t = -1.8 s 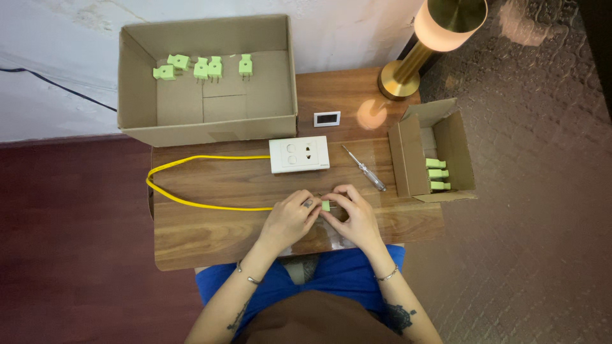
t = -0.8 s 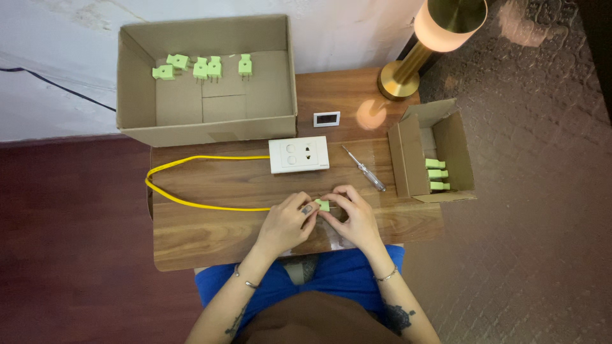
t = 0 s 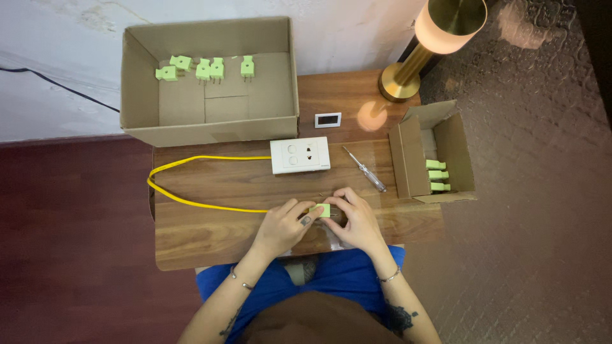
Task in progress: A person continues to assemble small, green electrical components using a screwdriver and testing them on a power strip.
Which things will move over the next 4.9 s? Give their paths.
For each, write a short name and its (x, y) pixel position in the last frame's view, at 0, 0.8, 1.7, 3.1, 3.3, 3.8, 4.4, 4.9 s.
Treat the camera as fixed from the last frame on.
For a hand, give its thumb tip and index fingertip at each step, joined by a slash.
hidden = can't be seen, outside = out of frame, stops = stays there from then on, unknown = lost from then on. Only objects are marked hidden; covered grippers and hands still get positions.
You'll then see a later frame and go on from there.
green electrical plug: (321, 210) (314, 186) (318, 189) stops
clear-handled screwdriver: (366, 171) (366, 171) (366, 171) (364, 171) (363, 179) (342, 210) stops
left hand: (311, 215)/(316, 211) (309, 192)/(310, 186) (313, 195)/(313, 190) stops
right hand: (321, 220)/(322, 203) (327, 198)/(324, 194) (323, 194)/(322, 194) (367, 184)/(373, 178) (367, 190)/(371, 183) (350, 224)/(347, 214) (348, 222)/(346, 215) (340, 220)/(351, 222)

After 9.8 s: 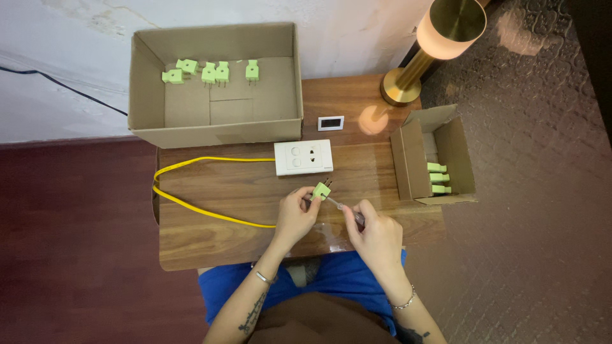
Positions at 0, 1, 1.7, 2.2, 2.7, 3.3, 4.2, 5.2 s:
clear-handled screwdriver: (342, 207) (342, 207) (342, 208) (341, 205) (342, 208) (343, 205) (355, 207) (368, 171)
right hand: (342, 211)/(352, 215) (341, 211)/(349, 213) (342, 216)/(346, 211) (339, 208)/(346, 210) (341, 219)/(345, 208) (343, 212)/(345, 208) (357, 209)/(357, 206) (346, 192)/(347, 184)

